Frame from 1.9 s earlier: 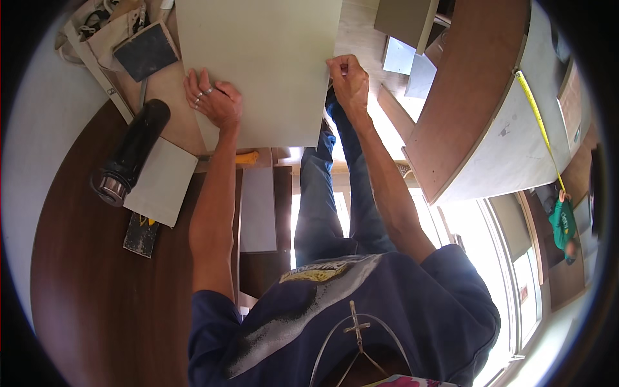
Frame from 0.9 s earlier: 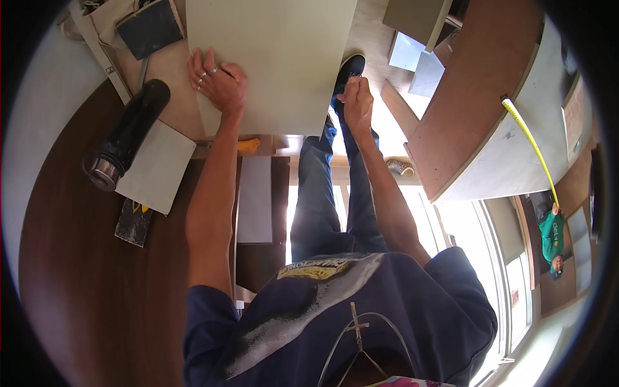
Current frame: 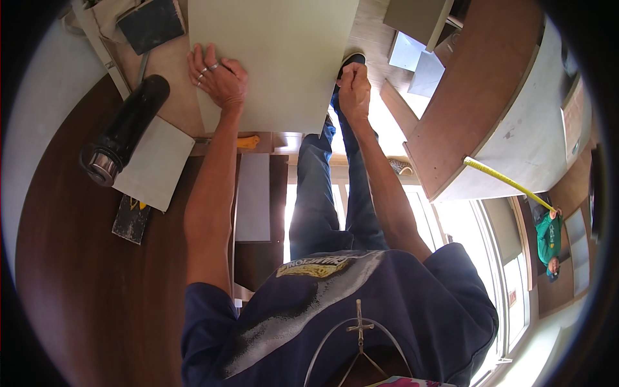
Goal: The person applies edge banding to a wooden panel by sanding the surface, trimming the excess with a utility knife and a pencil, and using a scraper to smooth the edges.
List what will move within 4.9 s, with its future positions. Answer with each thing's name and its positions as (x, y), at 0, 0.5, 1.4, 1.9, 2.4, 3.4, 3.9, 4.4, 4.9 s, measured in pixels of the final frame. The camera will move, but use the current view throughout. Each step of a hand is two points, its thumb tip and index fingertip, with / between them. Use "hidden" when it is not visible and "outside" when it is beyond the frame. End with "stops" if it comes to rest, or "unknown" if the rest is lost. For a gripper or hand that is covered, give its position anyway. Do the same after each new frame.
large beige laminated plywood panel: (272, 50) (271, 51) (270, 53) (271, 57) (271, 61) (271, 65) (271, 65) (270, 63) (268, 56)
right hand: (343, 67)/(345, 69) (341, 68)/(345, 70) (339, 65)/(341, 67) (329, 107)/(330, 107) (324, 123)/(327, 121) (324, 127)/(327, 127) (327, 108)/(332, 110) (330, 106)/(334, 108) (340, 67)/(341, 69)

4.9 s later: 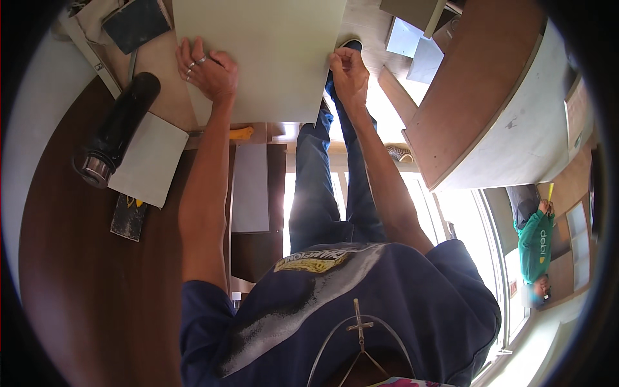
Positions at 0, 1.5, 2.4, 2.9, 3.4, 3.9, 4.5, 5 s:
large beige laminated plywood panel: (259, 46) outside outside outside (266, 4) (354, 68) (431, 121) (488, 119)
left hand: (215, 51)/(199, 37) (220, 51)/(204, 35) (228, 43)/(213, 27) (221, 52)/(205, 38) (198, 56)/(184, 47) (258, 95)/(255, 67) (380, 74)/(400, 57) (486, 156)/(476, 131)
right hand: (335, 55)/(337, 57) (161, 3)/outside unknown

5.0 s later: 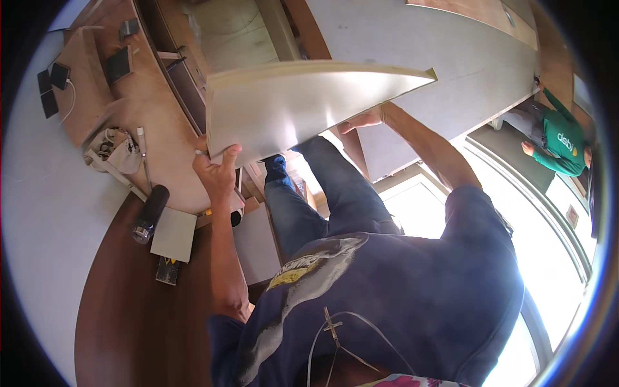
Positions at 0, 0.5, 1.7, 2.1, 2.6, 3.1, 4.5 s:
large beige laminated plywood panel: (295, 106) (257, 135) (163, 177) (177, 164) (183, 160) (183, 168) (176, 174)
yellow utility knife: (208, 212) (208, 212) (208, 212) (208, 212) (208, 212) (208, 212) (187, 92)
left hand: (238, 143)/(225, 141) (249, 154)/(224, 165) (135, 154)/(125, 157) (129, 149)/(125, 147) (128, 138)/(121, 137) (133, 138)/(125, 138) (195, 221)/(186, 223)
right hand: (340, 91)/(321, 107) (308, 72)/(283, 79) (145, 142)/(146, 146) (187, 131)/(187, 123) (243, 207)/(236, 199) (240, 211)/(233, 203) (185, 99)/(189, 98)

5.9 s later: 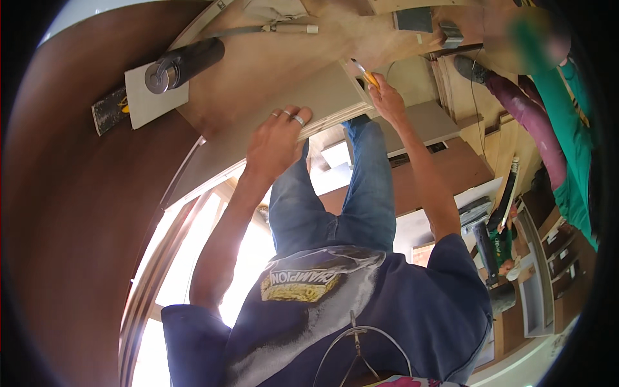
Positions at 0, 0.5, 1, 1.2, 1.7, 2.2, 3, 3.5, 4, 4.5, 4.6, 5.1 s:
large beige laminated plywood panel: (271, 126) (275, 120) (288, 138) (291, 144) (292, 150) (287, 144) (282, 117) (285, 115) (281, 110) stops
yellow utility knife: (369, 77) (367, 66) (362, 59) (342, 49) (324, 57) (353, 52) (353, 64) (352, 63) (351, 64) (355, 65) (356, 66) (359, 68)
left hand: (297, 136)/(304, 117) (293, 147)/(303, 121) (327, 181)/(335, 158) (339, 186)/(343, 165) (347, 187)/(350, 167) (334, 178)/(339, 161) (291, 144)/(302, 117) (289, 146)/(302, 113) (290, 140)/(297, 109) stops
right hand: (371, 85)/(372, 76) (370, 82)/(370, 73) (363, 77)/(366, 69) (350, 63)/(351, 55) (337, 69)/(344, 63) (363, 60)/(366, 55) (364, 80)/(365, 74) (362, 79)/(364, 74) (359, 84)/(363, 76) (362, 86)/(366, 79) (364, 87)/(367, 80) (367, 89)/(366, 77)

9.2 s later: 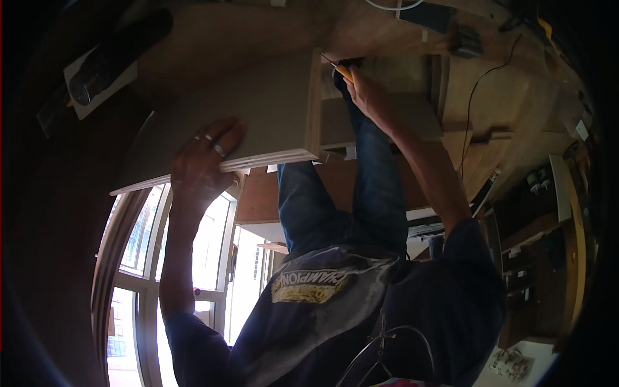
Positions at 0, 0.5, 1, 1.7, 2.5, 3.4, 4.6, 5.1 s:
large beige laminated plywood panel: (228, 114) (229, 116) (227, 116) (234, 118) (234, 117) (230, 114) (208, 175) (211, 185)
yellow utility knife: (343, 72) (346, 72) (359, 81) (340, 68) (349, 78) (348, 79) (328, 83) (330, 107)
left hand: (222, 159)/(240, 125) (228, 159)/(244, 126) (226, 152)/(243, 123) (233, 146)/(247, 123) (223, 158)/(242, 125) (228, 146)/(241, 124) (204, 213)/(206, 210) (199, 224)/(200, 221)
right hand: (345, 80)/(352, 74) (347, 80)/(353, 77) (357, 86)/(363, 80) (341, 77)/(348, 73) (350, 85)/(356, 81) (349, 88)/(356, 86) (309, 86)/(311, 90) (311, 107)/(311, 113)

